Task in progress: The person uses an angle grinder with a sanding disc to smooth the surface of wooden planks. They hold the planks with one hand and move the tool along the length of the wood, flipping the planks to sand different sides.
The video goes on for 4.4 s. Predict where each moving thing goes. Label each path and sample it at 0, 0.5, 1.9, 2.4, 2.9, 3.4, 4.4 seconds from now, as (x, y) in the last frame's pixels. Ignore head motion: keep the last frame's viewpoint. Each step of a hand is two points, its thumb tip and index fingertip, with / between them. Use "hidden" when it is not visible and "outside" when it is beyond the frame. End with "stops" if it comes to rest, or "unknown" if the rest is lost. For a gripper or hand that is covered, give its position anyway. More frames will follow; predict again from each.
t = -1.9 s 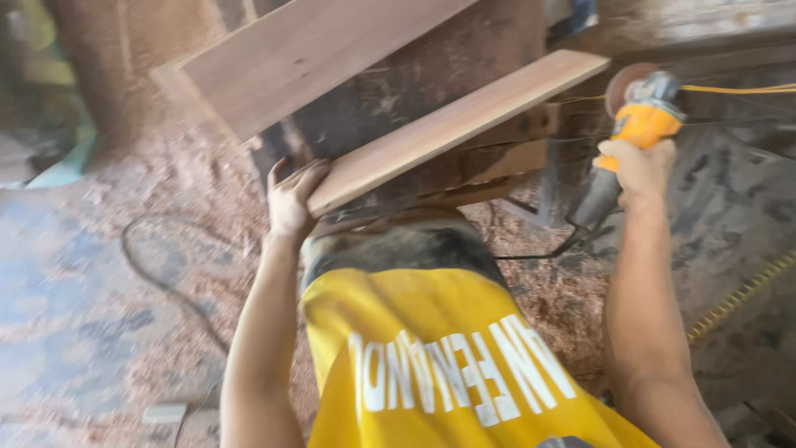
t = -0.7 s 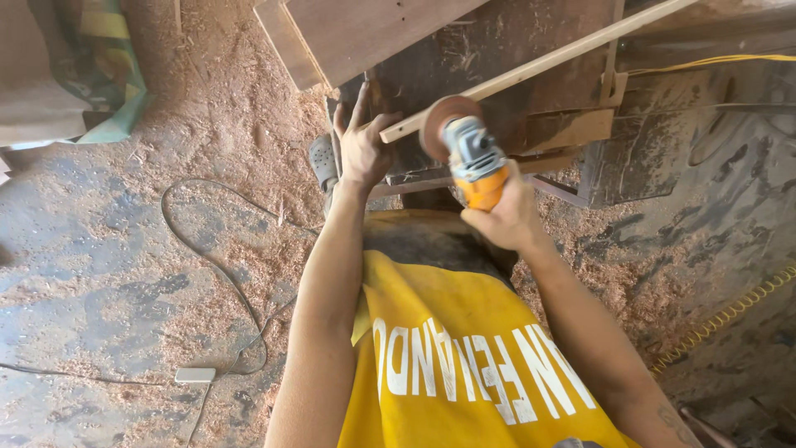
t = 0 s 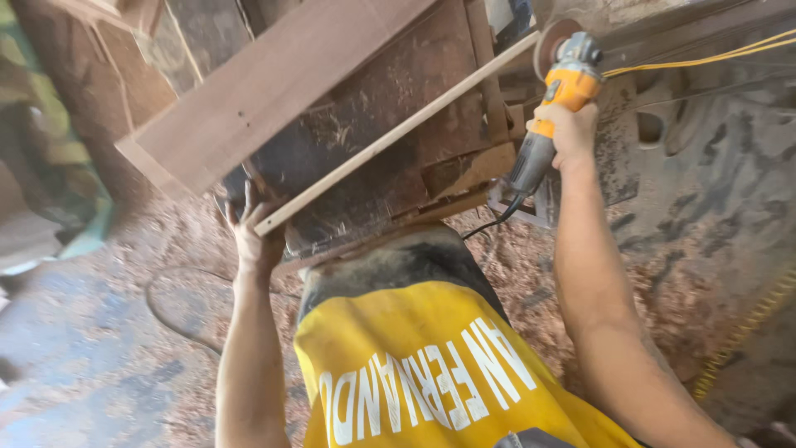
orange angle grinder: (562, 100) (531, 158) (493, 217) (489, 203) (484, 198) (484, 201) (493, 206)
wooden plank: (400, 132) (445, 65) outside outside outside hidden outside
left hand: (283, 209)/(286, 200) (301, 245)/(295, 227) outside outside (38, 21)/outside (6, 17)/outside (64, 31)/outside
right hand: (544, 110)/(550, 98) (522, 165)/(524, 147) (478, 223)/(493, 199) (477, 211)/(491, 185) (468, 204)/(479, 177) (470, 205)/(482, 179) (479, 213)/(496, 182)

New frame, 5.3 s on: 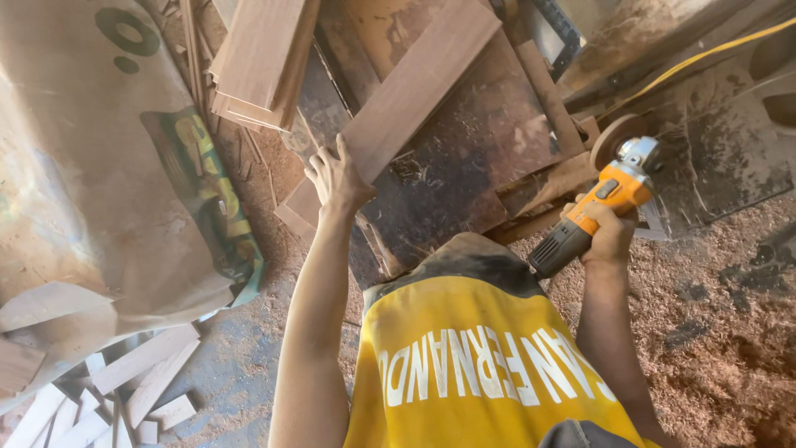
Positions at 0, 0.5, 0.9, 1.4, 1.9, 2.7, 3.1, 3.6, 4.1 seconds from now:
orange angle grinder: (608, 197) (607, 202) (584, 204) (494, 209) (445, 209) (552, 156) (453, 196) (566, 176) (474, 198)
wooden plank: (392, 115) (434, 162) (440, 189) (441, 172) (444, 163) (455, 163) (462, 152) (463, 156) (449, 156)
left hand: (367, 195)/(334, 135) (392, 237)/(368, 192) (393, 245)/(373, 202) (367, 232)/(340, 211) (384, 213)/(358, 192) (387, 211)/(372, 192) (378, 208)/(367, 189) (373, 213)/(362, 192) (369, 210)/(359, 191)
right hand: (590, 207)/(602, 183) (588, 212)/(597, 192) (566, 221)/(573, 197) (476, 238)/(486, 211) (443, 227)/(458, 199) (529, 175)/(554, 149) (451, 212)/(468, 185) (556, 163)/(563, 162) (474, 216)/(493, 190)

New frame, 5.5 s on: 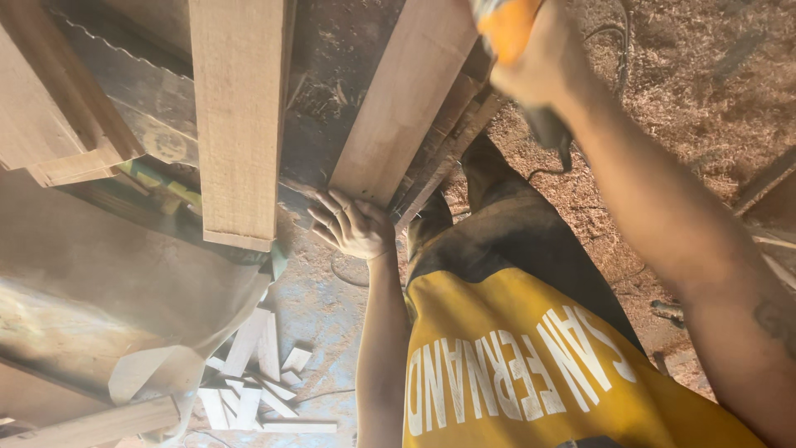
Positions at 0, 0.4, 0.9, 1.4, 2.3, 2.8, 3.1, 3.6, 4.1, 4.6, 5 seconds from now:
orange angle grinder: (510, 27) (522, 69) (461, 131) outside (484, 41) (525, 20) outside (460, 130) (465, 115) (554, 3) (468, 132)
right hand: (502, 61)/outside (520, 101)/(541, 54) (478, 158)/(484, 104) (545, 33)/outside (483, 77)/(506, 8) (519, 53)/outside (531, 17)/outside (472, 154)/(478, 107) (477, 149)/(486, 97) (535, 41)/outside (476, 158)/(484, 114)

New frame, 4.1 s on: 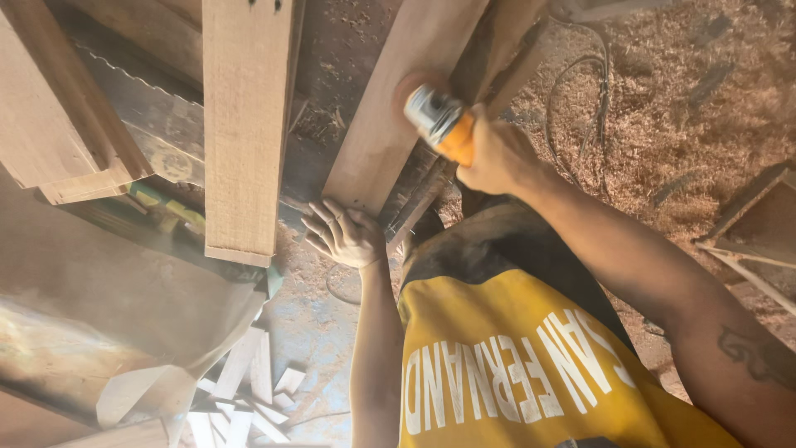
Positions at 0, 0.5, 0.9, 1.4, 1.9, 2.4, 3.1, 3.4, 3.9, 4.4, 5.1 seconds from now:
orange angle grinder: (458, 134) (539, 36) (460, 150) (541, 23) (463, 113) (490, 39) (373, 180) (389, 167) outside (449, 48) (440, 109)
wooden plank: (400, 95) (405, 100) (395, 98) (402, 100) (402, 96) (407, 106) (389, 101) (373, 113) (379, 114) (388, 96) (376, 108)
left hand: (344, 213)/(324, 198) (346, 213)/(325, 199) (341, 213)/(320, 200) (343, 214)/(322, 200) (347, 216)/(326, 203) (346, 214)/(326, 201) (322, 225)/(302, 224) (321, 226)/(300, 227) (320, 227)/(300, 222) (316, 217)/(295, 214) (320, 207)/(289, 198)
right hand: (468, 166)/(477, 118) (522, 69)/outside (468, 174)/(475, 133) (531, 51)/(534, 22) (481, 142)/(483, 92) (482, 73)/(499, 4) (379, 204)/(376, 167) (396, 191)/(390, 151) (465, 31)/outside (442, 86)/(447, 18) (436, 142)/(445, 88)

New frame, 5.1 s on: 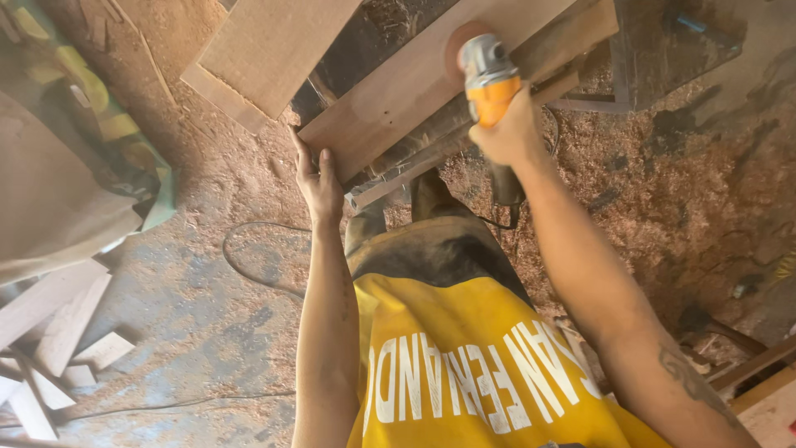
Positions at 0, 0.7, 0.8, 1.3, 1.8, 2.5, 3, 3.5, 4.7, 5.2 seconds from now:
orange angle grinder: (494, 100) (491, 105) (452, 132) (496, 100) (476, 108) (609, 55) (586, 108) (577, 136) (592, 90) (593, 88)
wooden plank: (429, 72) (404, 72) (403, 78) (395, 64) (403, 61) (412, 85) (407, 61) (408, 122) (415, 98) (427, 83)
left hand: (326, 149)/(291, 126) (314, 138)/(279, 113) (313, 138)/(278, 114) (309, 147)/(277, 127) (310, 153)/(277, 133) (287, 180)/(255, 168) (425, 100)/(379, 14) (454, 54)/outside (365, 151)/(352, 158) (389, 174)/(361, 112)
right hand: (477, 128)/(505, 82) (469, 131)/(507, 95) (441, 157)/(475, 122) (480, 127)/(518, 89) (472, 141)/(500, 99) (575, 67)/(601, 41) (559, 122)/(572, 99) (564, 148)/(574, 126) (563, 107)/(584, 70) (558, 98)/(582, 65)

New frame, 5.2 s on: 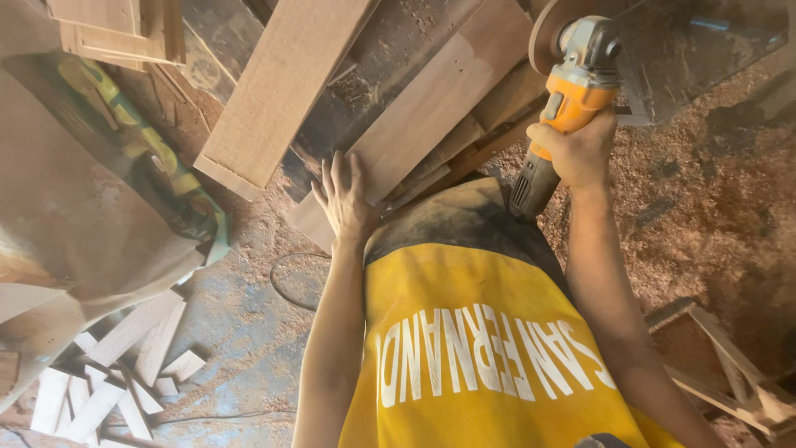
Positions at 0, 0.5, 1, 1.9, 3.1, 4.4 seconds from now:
orange angle grinder: (570, 109) (511, 91) (535, 57) (512, 67) (477, 106) (478, 110)
wooden plank: (417, 118) (405, 125) (409, 120) (398, 115) (391, 99) (401, 120)
left hand: (389, 207)/(354, 153) (383, 162)/(357, 129) (377, 163)/(357, 133) (366, 160)/(345, 134) (351, 155)/(331, 131) (360, 164)/(348, 140)
right hand: (534, 124)/(555, 88) (491, 119)/(509, 92) (517, 83)/(548, 38) (494, 95)/(528, 54) (472, 141)/(513, 83) (483, 143)/(499, 98)

